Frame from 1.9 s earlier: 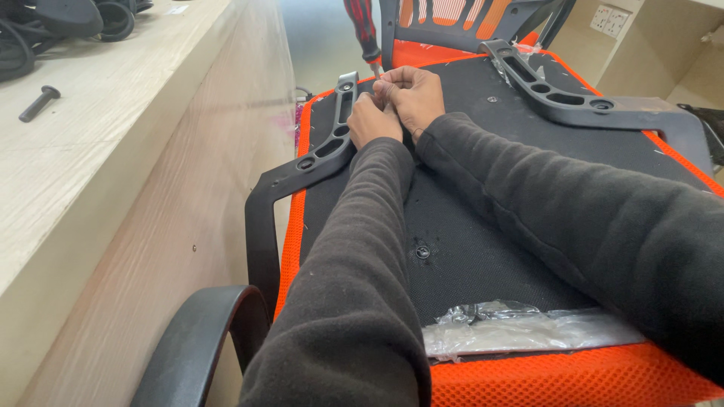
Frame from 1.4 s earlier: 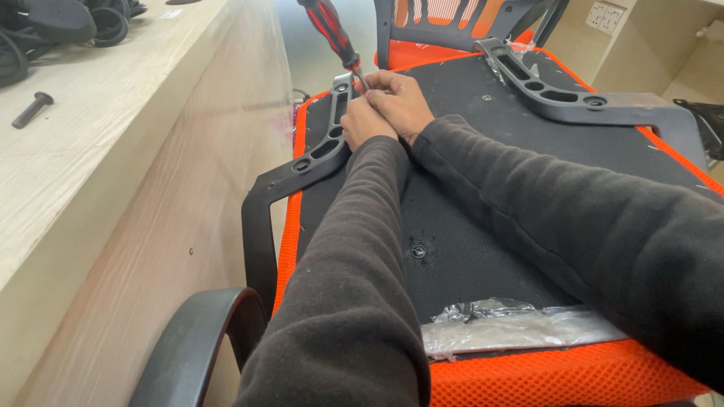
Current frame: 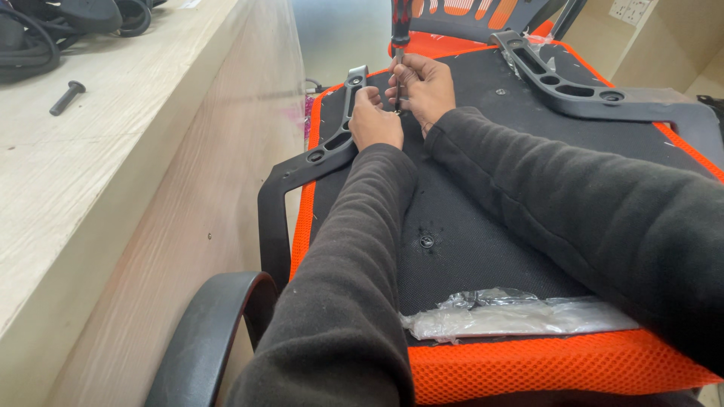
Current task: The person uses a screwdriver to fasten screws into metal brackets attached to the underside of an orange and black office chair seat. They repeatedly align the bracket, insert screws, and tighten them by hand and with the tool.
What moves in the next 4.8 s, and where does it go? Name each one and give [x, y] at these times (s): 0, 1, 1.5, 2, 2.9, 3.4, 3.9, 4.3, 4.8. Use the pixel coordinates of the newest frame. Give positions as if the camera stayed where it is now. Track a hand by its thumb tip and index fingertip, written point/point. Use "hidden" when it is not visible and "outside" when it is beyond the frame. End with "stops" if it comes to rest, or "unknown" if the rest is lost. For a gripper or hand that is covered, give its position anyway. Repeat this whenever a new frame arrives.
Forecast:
red and black screwdriver: [400, 42] [385, 45] [379, 44] [377, 43] [388, 40] [391, 40] [378, 41] [379, 40] [396, 41]
left hand: [382, 109]/[374, 91] [396, 99]/[395, 101] [397, 94]/[395, 96] [397, 95]/[395, 94] [399, 100]/[393, 90] [400, 99]/[396, 97] [396, 98]/[395, 96] [398, 90]/[389, 87] [399, 97]/[396, 92]
right hand: [398, 64]/[389, 68] [382, 76]/[389, 73] [378, 76]/[387, 71] [379, 74]/[380, 74] [386, 69]/[387, 70] [389, 72]/[389, 71] [380, 78]/[390, 74] [388, 73]/[388, 72] [395, 67]/[389, 76]

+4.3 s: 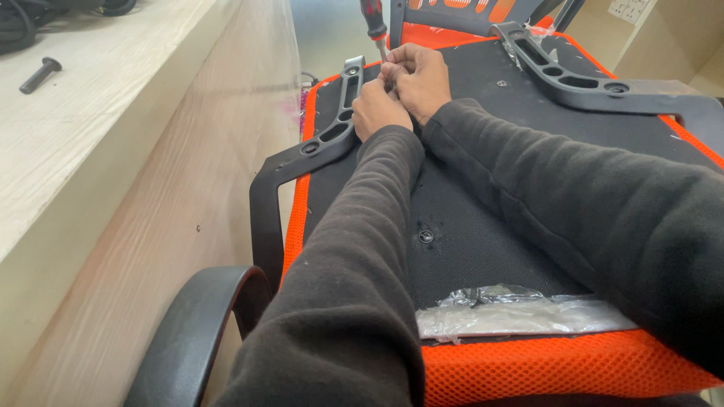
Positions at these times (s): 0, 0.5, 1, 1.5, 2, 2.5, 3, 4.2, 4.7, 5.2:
red and black screwdriver: [378, 32] [395, 33] [384, 31] [383, 31] [389, 29] [390, 27] [394, 28] [384, 31] [386, 29] [393, 27]
right hand: [387, 66]/[386, 64] [394, 60]/[388, 70] [384, 59]/[387, 62] [383, 64]/[388, 62] [386, 59]/[385, 62] [389, 57]/[387, 57] [392, 52]/[385, 61] [384, 62]/[389, 63] [384, 62]/[385, 64] [394, 55]/[387, 60]

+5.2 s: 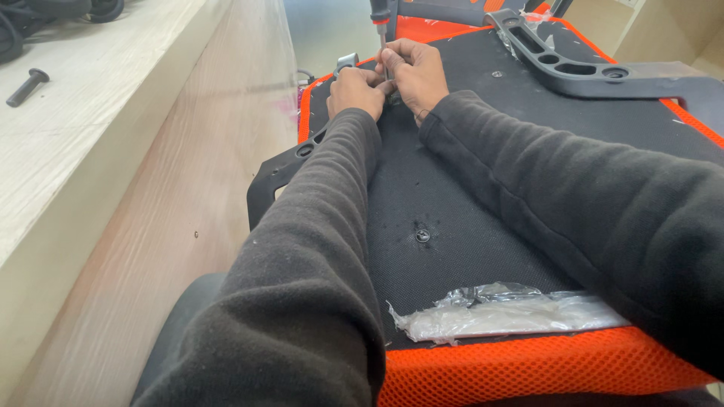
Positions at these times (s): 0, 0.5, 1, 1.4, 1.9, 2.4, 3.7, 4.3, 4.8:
red and black screwdriver: [381, 21] [368, 26] [372, 22] [384, 21] [384, 35] [347, 41] [350, 54] stops
left hand: [394, 85]/[384, 88] [393, 84]/[383, 85] [392, 86]/[381, 86] [390, 70]/[382, 76] [383, 80]/[376, 91] [356, 62]/[356, 73] [355, 68]/[354, 84] stops
right hand: [384, 50]/[377, 56] [376, 64]/[380, 63] [375, 61]/[380, 61] [379, 54]/[374, 65] [374, 65]/[369, 72] [368, 86]/[369, 80] [391, 100]/[376, 95] [378, 100]/[372, 94] [379, 102]/[378, 91]

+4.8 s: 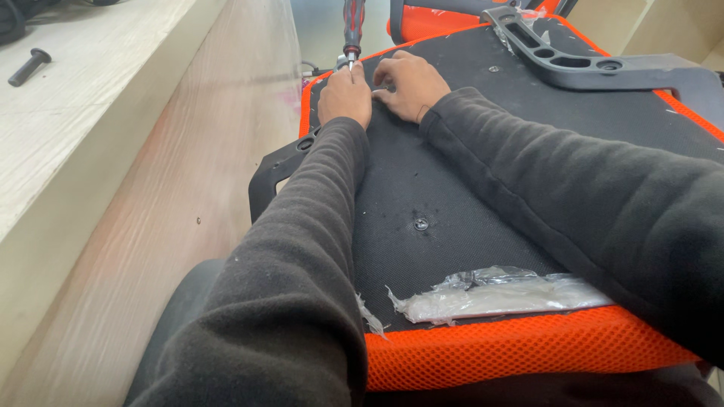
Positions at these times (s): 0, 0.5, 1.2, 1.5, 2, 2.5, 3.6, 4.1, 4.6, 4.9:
red and black screwdriver: [352, 49] [353, 49] [401, 68] [425, 85] [459, 80] [465, 84] [559, 16] [505, 11] [498, 15] [506, 1]
left hand: [356, 62]/[355, 79] [357, 63]/[356, 79] [391, 91]/[388, 103] [412, 107]/[402, 115] [453, 102]/[446, 112] [460, 106]/[450, 112] [454, 140]/[471, 131] [463, 124]/[462, 119] [479, 111]/[473, 109] [481, 106]/[480, 105]
right hand: [381, 93]/[380, 83] [390, 105]/[377, 98] [444, 82]/[429, 80] [468, 85]/[462, 83] [472, 121]/[462, 109] [467, 107]/[456, 118] [544, 20]/[543, 17] [495, 22]/[492, 14] [487, 23]/[491, 12] outside/[495, 14]

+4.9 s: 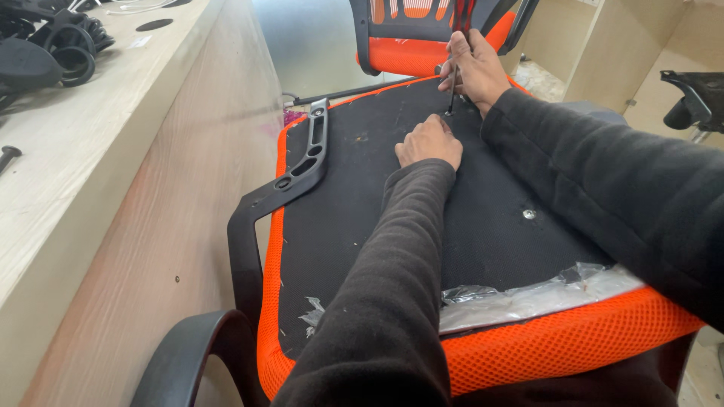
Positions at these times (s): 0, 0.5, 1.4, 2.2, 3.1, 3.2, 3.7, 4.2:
red and black screwdriver: [459, 40] [453, 38] [458, 44] [445, 39] [446, 40] [461, 38] [455, 41] [439, 44]
left hand: [446, 135]/[445, 133] [451, 118]/[445, 119] [452, 88]/[439, 94] stops
right hand: [457, 33]/[451, 51] [462, 27]/[444, 44] [452, 49]/[450, 54] [449, 56]/[442, 57] [449, 57]/[449, 57] [461, 51]/[452, 56] [450, 60]/[448, 59] [440, 66]/[450, 61]

